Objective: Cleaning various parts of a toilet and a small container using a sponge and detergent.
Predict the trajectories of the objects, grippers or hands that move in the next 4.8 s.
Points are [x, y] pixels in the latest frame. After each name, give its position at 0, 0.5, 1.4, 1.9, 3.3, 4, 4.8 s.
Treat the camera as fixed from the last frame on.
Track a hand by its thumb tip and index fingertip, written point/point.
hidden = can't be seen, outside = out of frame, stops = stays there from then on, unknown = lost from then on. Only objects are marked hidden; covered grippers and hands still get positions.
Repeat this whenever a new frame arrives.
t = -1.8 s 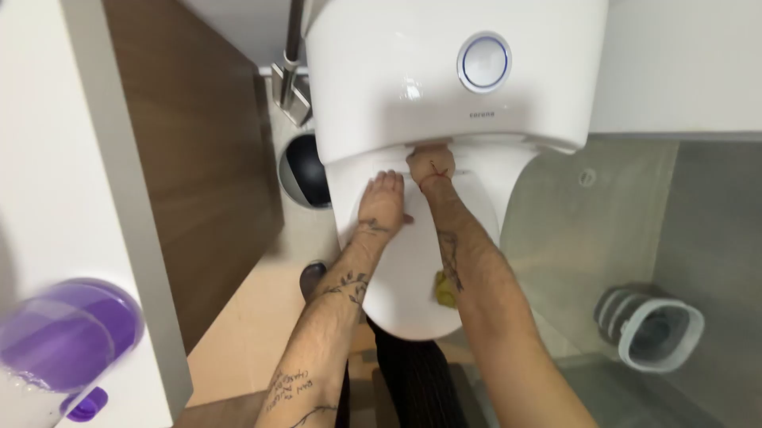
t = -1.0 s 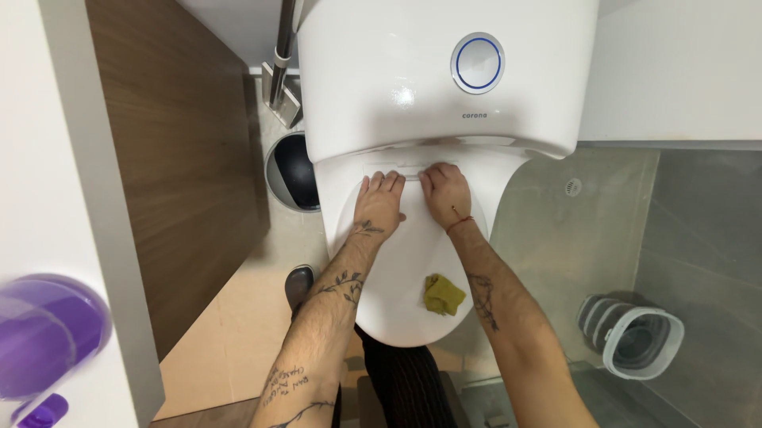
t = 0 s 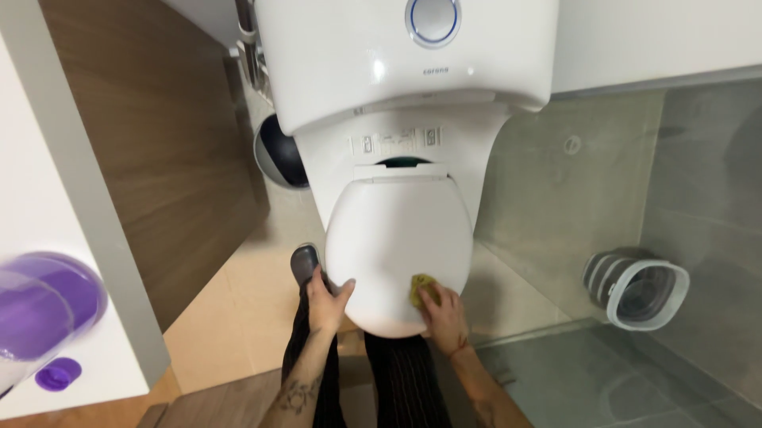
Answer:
white toilet seat with lid: [399, 252] [396, 253] [487, 404] hidden hidden hidden hidden
yellow-green sponge: [421, 289] [471, 263] outside hidden hidden hidden hidden
left hand: [351, 282]/[320, 263] [345, 257]/[325, 247] outside unknown
right hand: [424, 308]/[421, 288] [451, 266]/[477, 257] [509, 390]/[526, 340] outside unknown

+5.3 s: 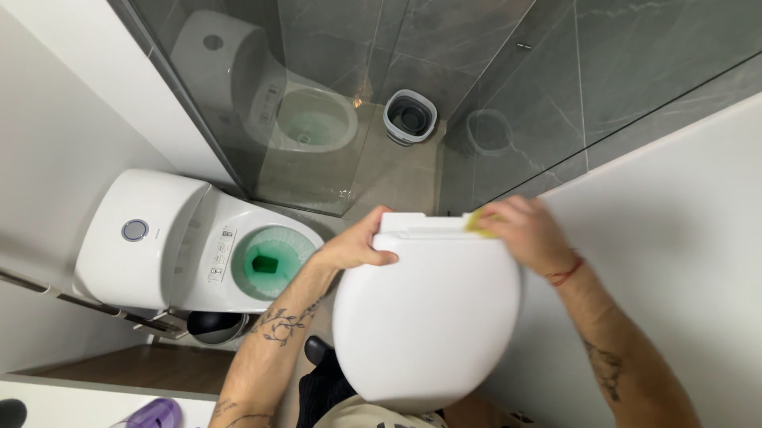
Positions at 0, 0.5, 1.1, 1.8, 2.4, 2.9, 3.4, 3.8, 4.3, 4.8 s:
white toilet seat with lid: [429, 309] [422, 301] [421, 306] [407, 301] [401, 307] [389, 307] [390, 309] [392, 308] stops
yellow-green sponge: [481, 222] [414, 215] [407, 224] [461, 209] [502, 225] [441, 206] [350, 229] [380, 180] [335, 240] [370, 221]
left hand: [395, 258]/[400, 224] [386, 253]/[388, 221] [387, 252]/[389, 220] [372, 253]/[372, 221] [361, 251]/[361, 216] [353, 258]/[352, 225] [362, 260]/[357, 227] [365, 261]/[365, 225] [363, 260]/[362, 216] [352, 257]/[352, 223]
right hand: [488, 228]/[479, 225] [433, 231]/[407, 226] [423, 233]/[406, 223] [481, 210]/[465, 205] [521, 230]/[508, 216] [450, 216]/[445, 210] [356, 235]/[352, 230] [380, 177]/[370, 174] [352, 243]/[340, 241] [385, 229]/[371, 227]

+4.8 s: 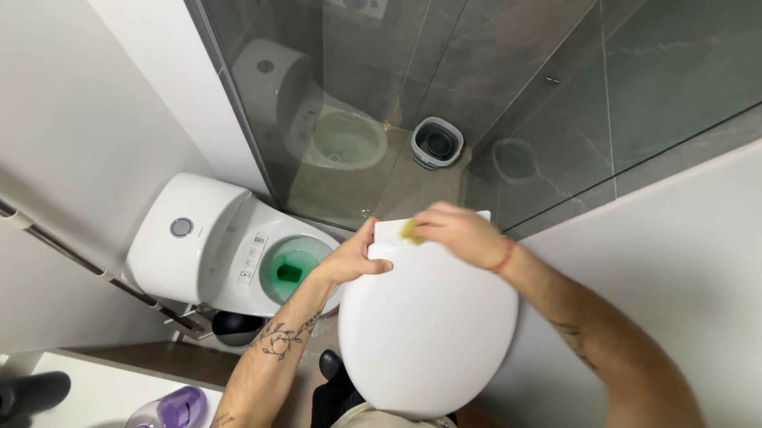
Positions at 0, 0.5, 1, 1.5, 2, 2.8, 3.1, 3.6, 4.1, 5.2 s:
white toilet seat with lid: [429, 316] [426, 307] [434, 289] [456, 289] [430, 267] [416, 259] [420, 235] [404, 215] [388, 210] [380, 247]
yellow-green sponge: [412, 231] [503, 235] [496, 248] [487, 267] [537, 236] [474, 218] [438, 261] [443, 263] [431, 244] [427, 219]
left hand: [390, 265]/[391, 233] [377, 265]/[379, 234] [358, 264]/[362, 227] [416, 323]/[416, 281] [418, 290]/[407, 264] [410, 266]/[395, 237] [389, 270]/[389, 234] [383, 224]/[397, 208] [374, 216]/[396, 168] [344, 263]/[344, 246]
right hand: [426, 239]/[413, 236] [510, 242]/[498, 234] [489, 308]/[485, 265] [504, 308]/[494, 273] [528, 249]/[540, 240] [473, 235]/[481, 215] [445, 256]/[449, 251] [459, 274]/[451, 259] [418, 269]/[432, 243] [431, 226]/[431, 215]

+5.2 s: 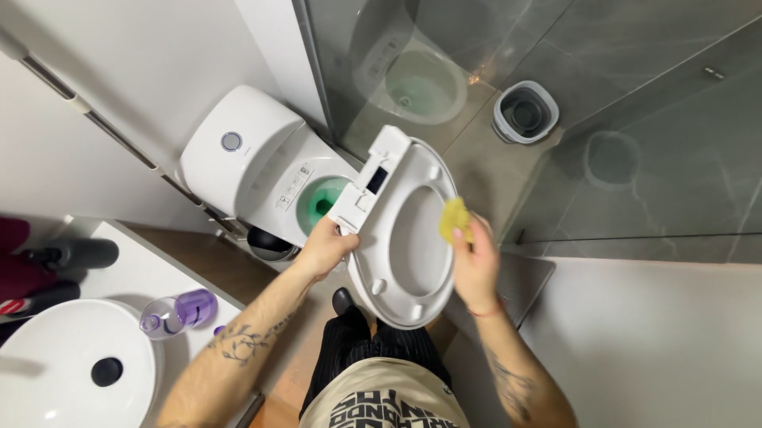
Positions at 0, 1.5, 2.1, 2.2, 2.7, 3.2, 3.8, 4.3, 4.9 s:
white toilet seat with lid: [399, 232] [396, 284] [397, 284] [398, 284] [399, 288] [404, 285] [403, 278] stops
yellow-green sponge: [455, 220] hidden [457, 216] [463, 227] [449, 187] [517, 185] [501, 290] [474, 264] [431, 223]
left hand: [357, 240]/[361, 221] [356, 226]/[369, 218] [356, 226]/[369, 218] [359, 225]/[373, 215] [360, 230]/[374, 221] [361, 230]/[376, 222] [364, 220]/[375, 215] [363, 222]/[375, 217] [365, 218]/[378, 211]
right hand: [457, 230]/[461, 216] [483, 246]/[485, 249] [453, 236]/[447, 221] [465, 243]/[461, 231] [458, 198]/[443, 190] [534, 191]/[525, 178] [499, 284]/[498, 280] [479, 255]/[481, 253] [429, 231]/[455, 213]

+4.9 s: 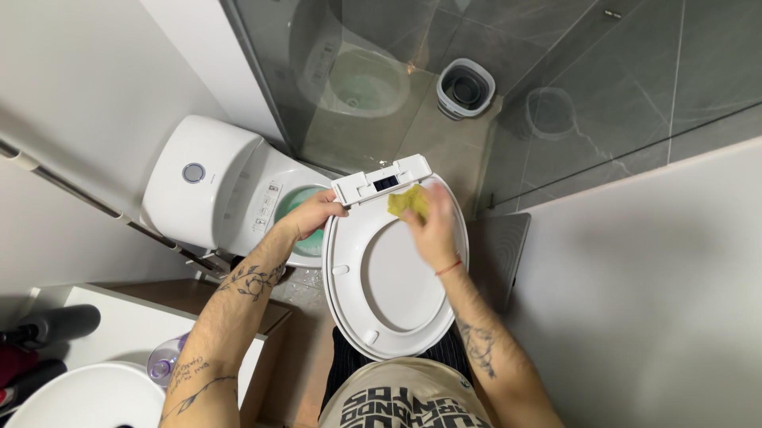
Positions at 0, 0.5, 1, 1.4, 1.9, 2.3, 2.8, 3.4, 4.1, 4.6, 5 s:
yellow-green sponge: [408, 202] [344, 257] [335, 258] [363, 241] [362, 257] [410, 258] [372, 277] [352, 248] [355, 248] [454, 278] [441, 226]
left hand: [344, 212]/[355, 204] [344, 213]/[354, 206] [345, 213]/[355, 204] [346, 213]/[356, 208] [347, 210]/[357, 203] [349, 208]/[359, 203] [354, 206]/[364, 200] [359, 210]/[367, 204] [360, 201]/[367, 198] [356, 212]/[364, 198] [347, 217]/[353, 203]
right hand: [408, 210]/[427, 187] [347, 268]/[340, 264] [346, 277]/[332, 274] [367, 256]/[361, 256] [361, 282]/[351, 269] [419, 256]/[409, 246] [372, 276]/[369, 274] [362, 266]/[343, 259] [366, 267]/[354, 252] [462, 276]/[451, 269] [449, 230]/[440, 216]

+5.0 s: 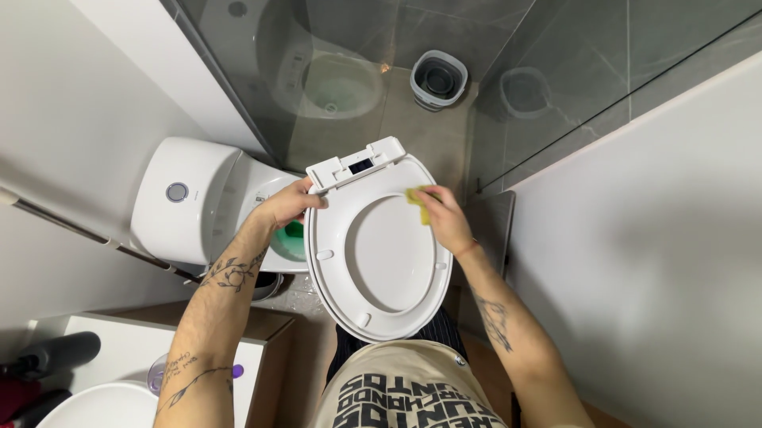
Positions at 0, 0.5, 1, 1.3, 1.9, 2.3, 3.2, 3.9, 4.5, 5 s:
white toilet seat with lid: [377, 244] [367, 246] [358, 243] [329, 239] [317, 210] [313, 204] [309, 197] [303, 204] [306, 222] [308, 209]
yellow-green sponge: [418, 202] [434, 262] [430, 248] [431, 263] [386, 255] [383, 228] [395, 209] [370, 233] [372, 215] [441, 239]
left hand: [325, 205]/[331, 192] [311, 209]/[316, 199] [298, 217]/[299, 210] [260, 237]/[262, 222] [268, 251]/[267, 243] [278, 253]/[274, 244] [271, 254]/[268, 243] [266, 258]/[262, 244] [268, 266]/[265, 254] [281, 258]/[275, 248]
right hand: [427, 205]/[416, 193] [435, 261]/[429, 258] [433, 257]/[430, 249] [432, 258]/[427, 252] [393, 248]/[383, 245] [387, 237]/[382, 228] [400, 219]/[398, 207] [387, 241]/[373, 232] [380, 218]/[369, 203] [457, 224]/[444, 224]

